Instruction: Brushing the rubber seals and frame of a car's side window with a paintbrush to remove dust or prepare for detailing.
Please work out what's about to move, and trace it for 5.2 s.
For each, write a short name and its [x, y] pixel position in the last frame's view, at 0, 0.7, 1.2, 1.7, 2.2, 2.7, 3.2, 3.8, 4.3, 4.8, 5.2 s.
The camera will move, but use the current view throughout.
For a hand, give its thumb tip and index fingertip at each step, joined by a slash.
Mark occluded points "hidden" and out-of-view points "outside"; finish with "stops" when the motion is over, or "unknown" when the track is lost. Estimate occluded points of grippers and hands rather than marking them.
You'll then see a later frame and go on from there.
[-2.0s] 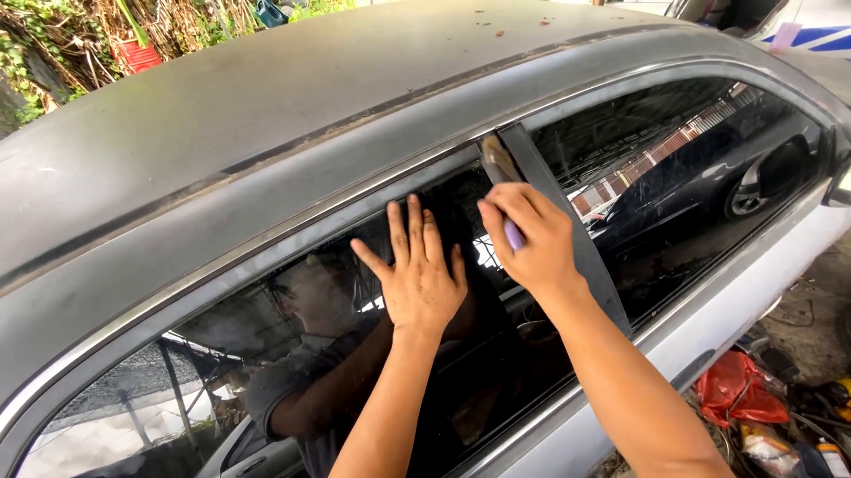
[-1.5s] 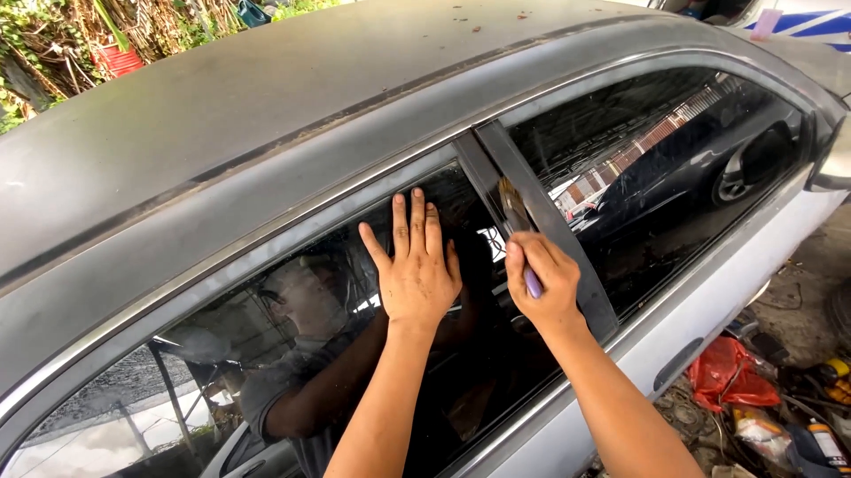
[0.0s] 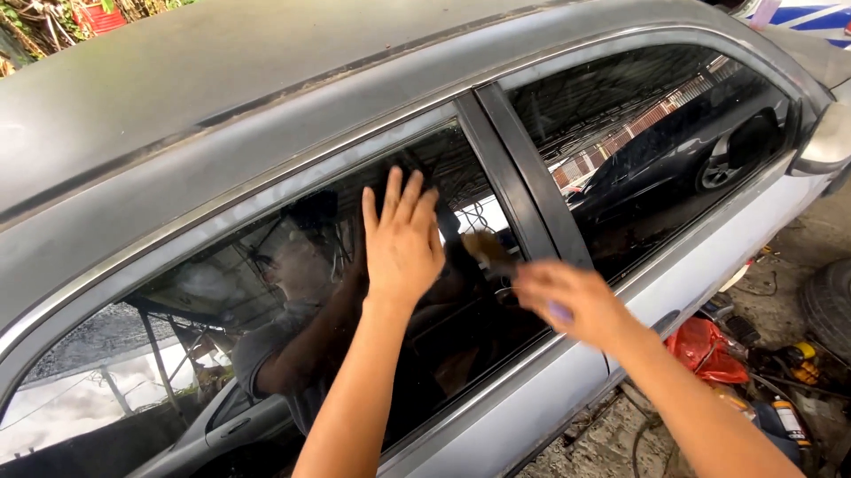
paintbrush with purple-tipped handle: [517, 276] [503, 273] [663, 377] outside outside outside [756, 311] [582, 115] [577, 95] [576, 118] [625, 92]
left hand: [432, 218]/[435, 192] [453, 269]/[448, 215] [592, 330]/[616, 328] outside outside outside [685, 283]/[698, 250] [516, 122]/[516, 91] [483, 100]/[482, 81] [481, 106]/[486, 83] [483, 109]/[489, 86]
right hand: [526, 300]/[516, 285] [508, 294]/[496, 285] [664, 396]/[676, 386] outside outside outside [771, 333]/[775, 316] [603, 132]/[592, 117] [596, 116]/[578, 104] [599, 142]/[581, 132] [622, 126]/[611, 107]

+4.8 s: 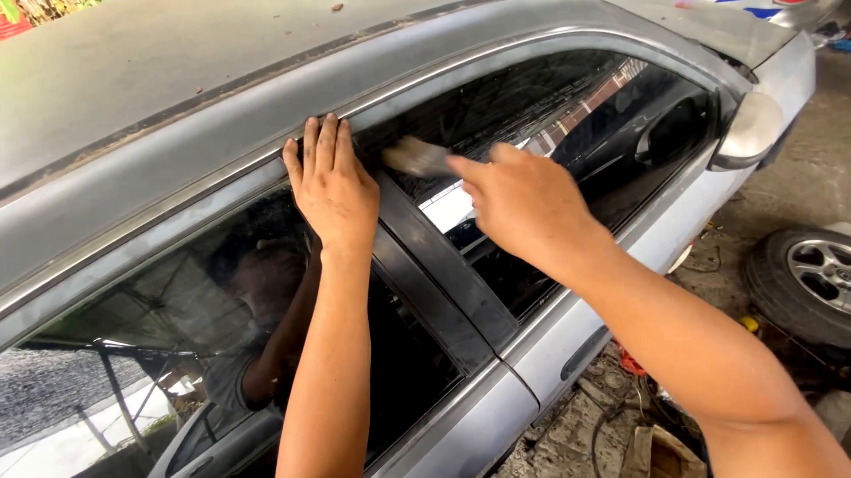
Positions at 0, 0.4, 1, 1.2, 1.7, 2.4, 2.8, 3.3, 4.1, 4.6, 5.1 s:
paintbrush with purple-tipped handle: [444, 163] [506, 121] [504, 129] [435, 167] [556, 110] [579, 94] [551, 108] [621, 92] [629, 90] [527, 152] [489, 171]
left hand: [344, 149]/[343, 123] [346, 152]/[348, 126] [350, 153]/[352, 127] [365, 150]/[360, 123] [371, 157]/[363, 129] [467, 121]/[465, 86] [491, 108]/[492, 73] [491, 108]/[494, 73] [485, 116]/[490, 79] [472, 157]/[494, 120] [458, 163]/[466, 148]
right hand: [470, 193]/[456, 177] [507, 161]/[495, 138] [514, 157]/[503, 134] [459, 193]/[443, 170] [559, 135]/[559, 113] [587, 118]/[581, 102] [562, 127]/[554, 109] [628, 113]/[626, 95] [637, 113]/[642, 102] [558, 157]/[543, 141] [505, 199]/[507, 188]

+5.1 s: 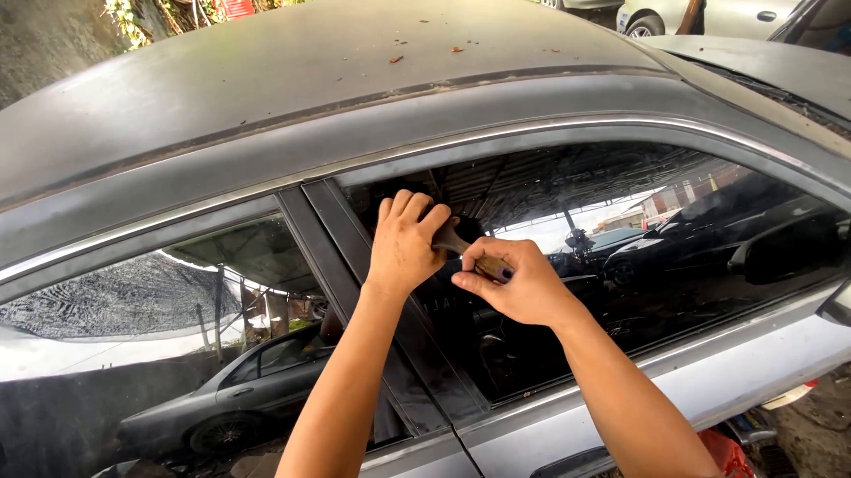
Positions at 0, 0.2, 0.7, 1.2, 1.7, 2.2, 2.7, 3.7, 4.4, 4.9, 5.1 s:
paintbrush with purple-tipped handle: [459, 247] [455, 242] [478, 198] [546, 177] [450, 252] [423, 242] [441, 320] [477, 247] [499, 328] [518, 278] [523, 316]
left hand: [438, 229]/[447, 217] [432, 221]/[440, 211] [428, 232]/[428, 171] [371, 190]/[371, 166] [333, 197]/[349, 174] [326, 204]/[337, 177] [323, 203]/[320, 175] [359, 208]/[353, 178] [409, 207]/[405, 172] [441, 204]/[450, 172] [445, 198]/[456, 170]
right hand: [458, 282]/[464, 272] [452, 275]/[459, 267] [452, 198]/[457, 178] [527, 163]/[532, 147] [420, 254]/[410, 233] [390, 251]/[374, 237] [424, 322]/[411, 307] [459, 253]/[441, 222] [487, 336]/[467, 318] [507, 285]/[484, 256] [506, 324]/[480, 302]

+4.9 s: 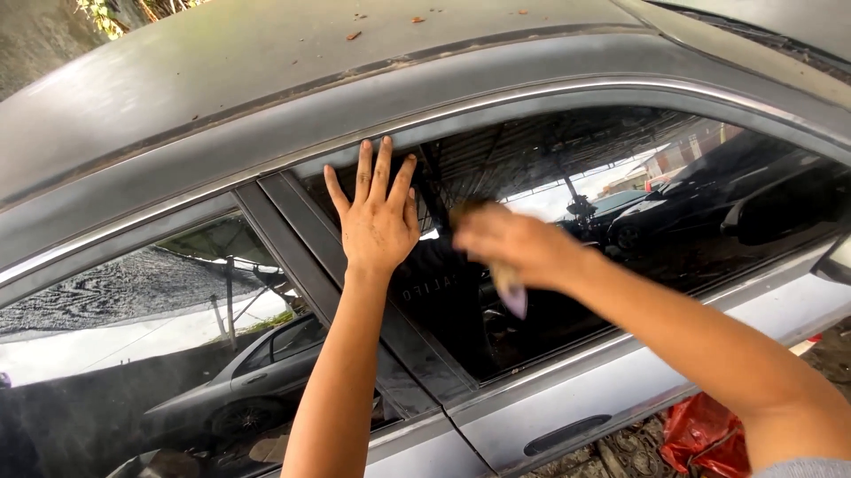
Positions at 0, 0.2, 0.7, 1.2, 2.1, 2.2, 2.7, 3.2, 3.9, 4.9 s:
paintbrush with purple-tipped handle: [495, 260] [499, 298] [498, 315] [514, 318] [544, 169] [516, 235] [555, 236] [537, 225] [551, 178] [674, 166]
left hand: [407, 190]/[413, 156] [410, 183]/[419, 153] [417, 179]/[419, 156] [425, 177]/[428, 155] [427, 181]/[431, 158] [426, 184]/[431, 159] [425, 185]/[426, 160] [455, 182]/[455, 157] [472, 139]/[472, 110] [487, 130]/[490, 123]
right hand: [483, 268]/[459, 239] [482, 308]/[456, 287] [470, 316]/[454, 304] [488, 325]/[472, 310] [517, 161]/[514, 139] [502, 228]/[486, 203] [514, 221]/[533, 207] [529, 230]/[526, 219] [538, 190]/[565, 188] [670, 167]/[675, 171]

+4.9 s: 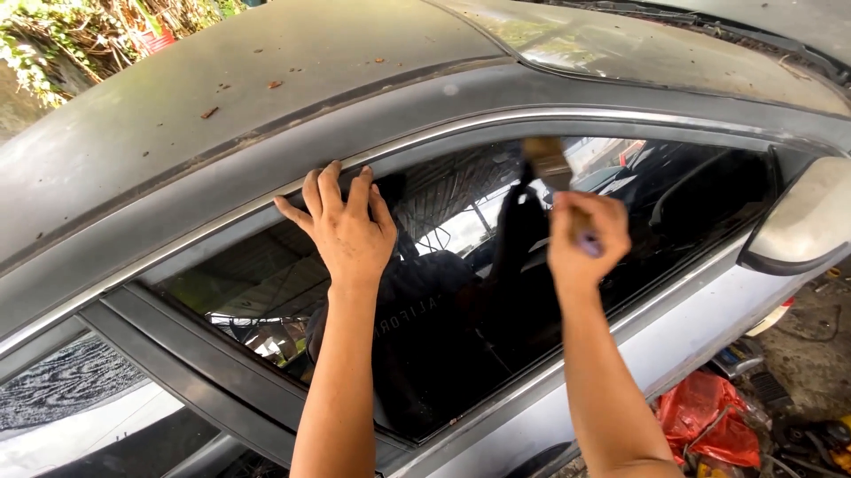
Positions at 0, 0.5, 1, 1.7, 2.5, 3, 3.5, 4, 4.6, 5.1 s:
paintbrush with purple-tipped handle: [564, 195] [519, 206] [489, 226] [593, 188] [667, 193] [648, 206] [666, 191] [586, 235] [591, 179] [516, 229]
left hand: [366, 188]/[368, 180] [362, 193]/[370, 177] [401, 182]/[407, 164] [480, 170]/[489, 132] [568, 166]/[586, 130] [568, 168]/[594, 134] [570, 167]/[592, 132] [501, 200]/[507, 165] [474, 288]/[437, 216] [443, 337]/[397, 246]
right hand: [560, 196]/[564, 201] [506, 208]/[525, 208] [471, 231]/[490, 219] [583, 192]/[610, 197] [657, 193]/[671, 191] [636, 211]/[648, 206] [652, 198]/[655, 195] [570, 239]/[574, 229] [584, 180]/[581, 178] [520, 258]/[507, 253]

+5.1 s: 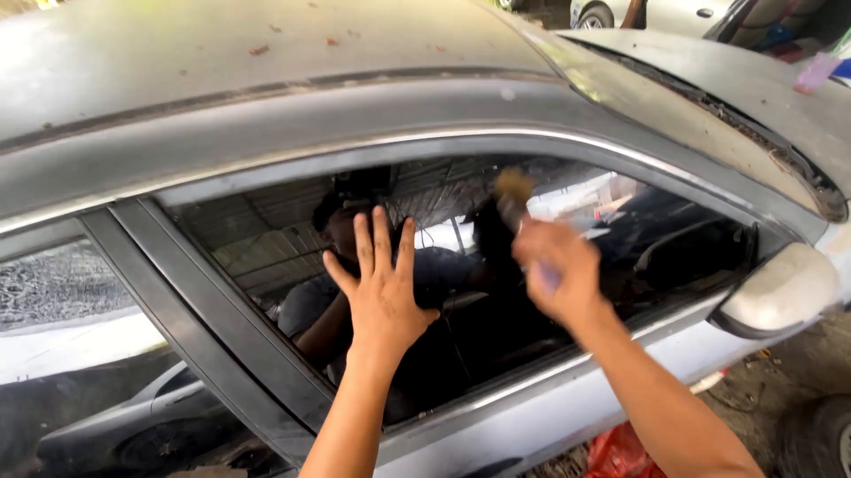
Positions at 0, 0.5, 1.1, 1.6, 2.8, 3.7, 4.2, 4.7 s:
paintbrush with purple-tipped handle: [528, 231] [454, 297] [423, 305] [415, 217] [378, 432] [405, 444] [429, 441] [443, 442]
left hand: [429, 322]/[407, 223] [377, 307]/[365, 242] [316, 296]/[289, 257] [315, 309]/[281, 263] [315, 408]/[302, 320] [346, 429]/[334, 362] [352, 422]/[333, 354] [375, 415]/[344, 356]
right hand: [526, 259]/[514, 253] [456, 315]/[448, 321] [431, 324]/[421, 322] [416, 231]/[406, 228] [375, 454]/[366, 445] [405, 459]/[388, 455] [434, 454]/[420, 455] [451, 455]/[430, 456]

